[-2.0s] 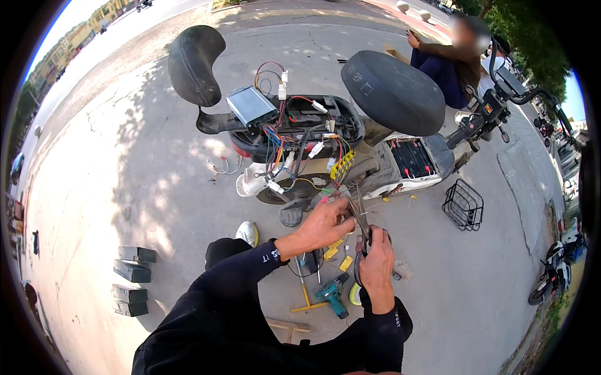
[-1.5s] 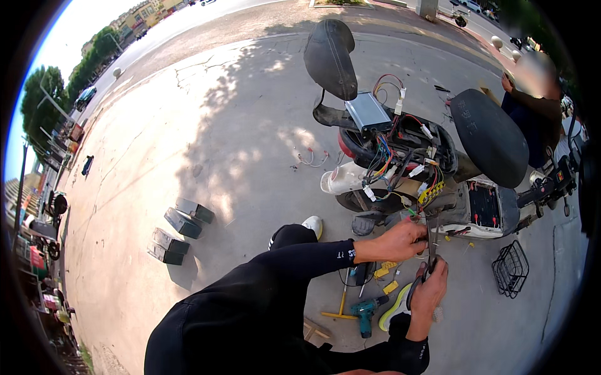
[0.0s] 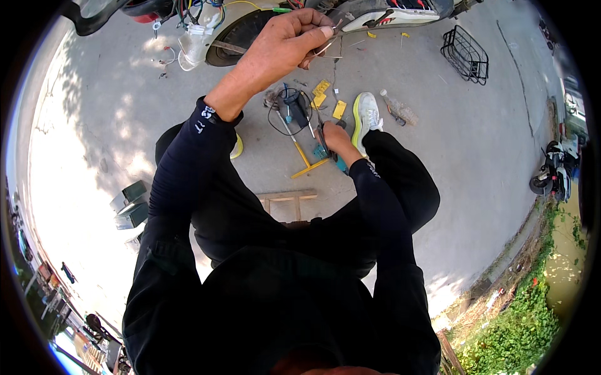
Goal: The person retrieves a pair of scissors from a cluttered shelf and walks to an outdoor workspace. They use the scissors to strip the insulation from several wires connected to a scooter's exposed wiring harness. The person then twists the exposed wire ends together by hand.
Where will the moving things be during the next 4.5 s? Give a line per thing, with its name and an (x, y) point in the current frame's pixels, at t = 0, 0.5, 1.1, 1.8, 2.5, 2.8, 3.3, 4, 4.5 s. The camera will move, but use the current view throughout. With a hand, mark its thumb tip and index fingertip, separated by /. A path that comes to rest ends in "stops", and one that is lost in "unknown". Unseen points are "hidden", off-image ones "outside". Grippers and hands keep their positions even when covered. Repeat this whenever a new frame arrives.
black-handled scissors: (321, 139) (297, 169) stops
white wires with plastic connector: (325, 46) (316, 48) (326, 69) (346, 81) (353, 81) (352, 80) (349, 83) (352, 36) (361, 49)
left hand: (331, 32)/(331, 35) (318, 47)/(319, 50) (323, 73)/(322, 73) (348, 91)/(344, 85) (350, 92)/(351, 87) (350, 89)/(348, 85) (348, 88)/(339, 81) (318, 23)/(344, 38) (334, 17)/(344, 31)
right hand: (316, 129)/(326, 132) (338, 91)/(331, 90) (342, 79)/(343, 69) (365, 96)/(368, 89) (369, 94)/(372, 90) (367, 92)/(370, 88) (362, 91)/(368, 87) (391, 59)/(395, 59) (400, 60)/(403, 63)

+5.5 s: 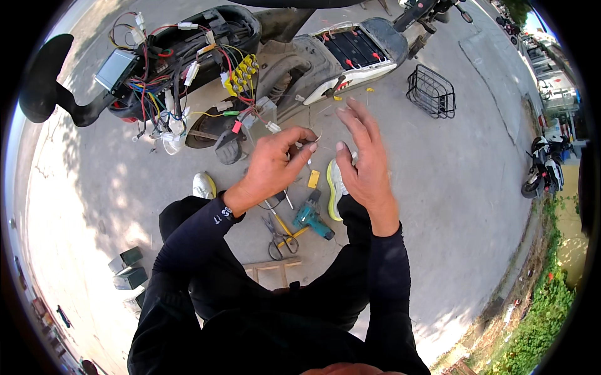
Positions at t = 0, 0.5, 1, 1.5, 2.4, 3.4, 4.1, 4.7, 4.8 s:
white wires with plastic connector: (313, 141) (311, 162) (299, 177) (307, 179) (267, 153) (284, 142) (285, 147) (281, 154) (281, 154)
left hand: (314, 144)/(309, 138) (305, 167)/(304, 158) (292, 184)/(296, 177) (295, 186)/(295, 181) (255, 119)/(260, 120) (282, 147)/(278, 142) (280, 150)/(280, 146) (277, 162)/(278, 157) (277, 162)/(277, 157)
right hand: (346, 137)/(348, 116) (324, 163)/(326, 156) (312, 186)/(316, 181) (318, 186)/(322, 182) (281, 146)/(282, 142) (288, 139)/(289, 138) (290, 150)/(289, 129) (289, 158)/(294, 154) (290, 159)/(295, 155)

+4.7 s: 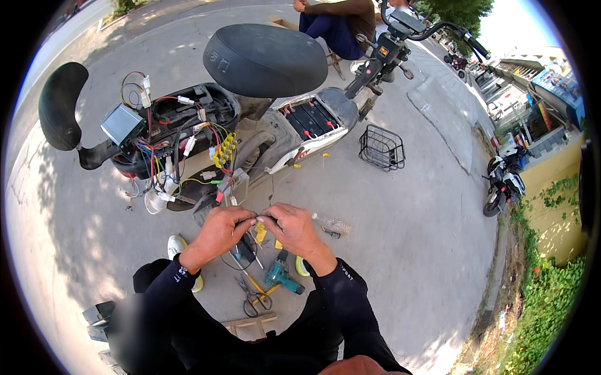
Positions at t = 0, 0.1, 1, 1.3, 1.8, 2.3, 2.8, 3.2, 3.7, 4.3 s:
white wires with plastic connector: (255, 217) (255, 217) (258, 224) (257, 224) (255, 220) (254, 221) (256, 222) (253, 207) (259, 204) (263, 202)
left hand: (253, 223)/(253, 219) (253, 224)/(252, 219) (251, 230)/(252, 224) (252, 231)/(250, 225) (252, 225)/(251, 220) (252, 226)/(252, 222) (252, 223)/(249, 219) (244, 188)/(243, 184) (249, 186)/(248, 183) (251, 191)/(251, 188)
right hand: (263, 220)/(266, 216) (263, 220)/(267, 217) (265, 229)/(270, 226) (264, 230)/(269, 226) (276, 217)/(280, 213) (264, 226)/(266, 221) (273, 216)/(275, 219) (276, 215)/(273, 207) (278, 215)/(277, 210) (286, 206)/(286, 203)

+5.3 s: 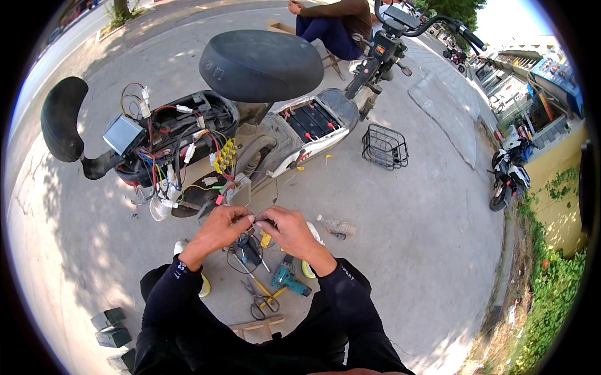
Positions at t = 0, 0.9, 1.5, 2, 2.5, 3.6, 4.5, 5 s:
white wires with plastic connector: (254, 218) (256, 223) (259, 225) (264, 232) (252, 214) (218, 233) (223, 230) (223, 230)
thin black cable: (239, 270) (239, 270) (239, 270) (239, 270) (239, 270) (239, 270) (260, 265) (262, 260)
left hand: (252, 218)/(249, 222) (254, 228)/(253, 230) (255, 228)/(254, 228) (261, 234)/(260, 228) (239, 210)/(234, 210) (216, 204)/(220, 215) (184, 208)/(194, 222) (201, 225)/(199, 226)
right hand: (260, 224)/(262, 218) (263, 225)/(264, 219) (264, 226)/(267, 222) (269, 230)/(273, 228) (288, 212)/(289, 213) (284, 219)/(286, 217) (265, 252)/(264, 253) (258, 266)/(253, 266)

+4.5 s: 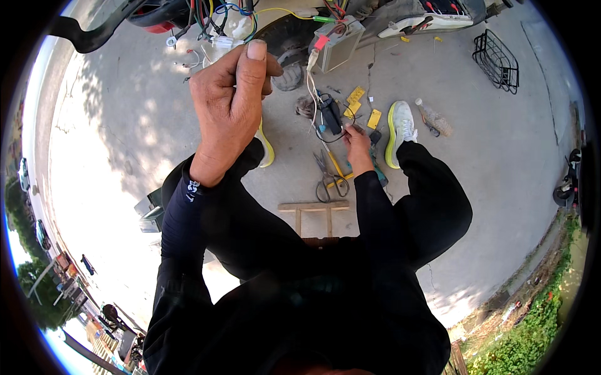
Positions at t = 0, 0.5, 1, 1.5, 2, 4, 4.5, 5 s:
white wires with plastic connector: (312, 84) (312, 84) (312, 84) (312, 84) (312, 84) (321, 94) (322, 93) (330, 100)
thin black cable: (338, 138) (353, 143) (330, 151) (321, 158) (313, 145) (321, 130) (323, 132) (332, 135)
left hand: (258, 44)/(272, 70) (282, 78)/(277, 80) (325, 128)/(325, 114) (314, 146)/(316, 138) (310, 148)/(309, 144) (317, 125)/(314, 123) (320, 125)/(317, 124) (330, 125)/(333, 121)
right hand: (348, 123)/(347, 124) (348, 144)/(340, 142) (327, 158)/(324, 149) (326, 152)/(329, 130) (319, 142)/(317, 141) (324, 128)/(320, 123) (329, 126)/(324, 124) (339, 127)/(334, 131)

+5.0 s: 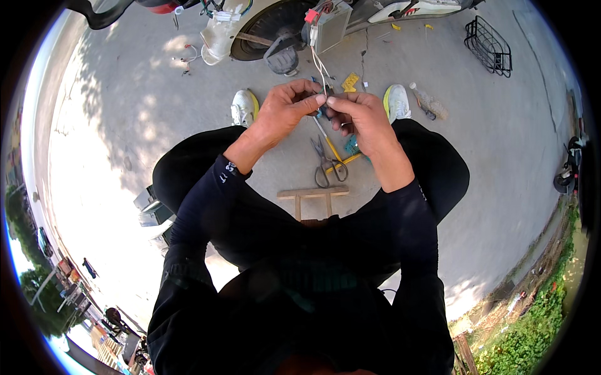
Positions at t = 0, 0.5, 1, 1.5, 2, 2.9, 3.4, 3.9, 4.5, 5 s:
white wires with plastic connector: (321, 70) (320, 64) (321, 65) (325, 65) (325, 67) (323, 66) (315, 60) (317, 60) (316, 63) (311, 62)
thin black cable: (325, 105) (330, 98) (338, 105) (338, 102) (336, 101) (335, 105) (335, 97) (333, 100) (332, 99) (329, 95)
left hand: (323, 96)/(326, 94) (330, 87)/(335, 91) (338, 91)/(342, 95) (338, 89)/(341, 93) (337, 87)/(339, 95) (339, 93)/(341, 97) (339, 99)/(337, 96) (334, 100)/(335, 98) (325, 94)/(328, 93) (322, 91)/(327, 92)
right hand: (332, 98)/(328, 103) (343, 105)/(340, 87) (347, 96)/(347, 108) (344, 98)/(349, 98) (354, 101)/(352, 88) (365, 70)/(361, 78) (318, 47)/(314, 44) (323, 51)/(315, 46) (325, 50)/(318, 48) (330, 88)/(329, 91)

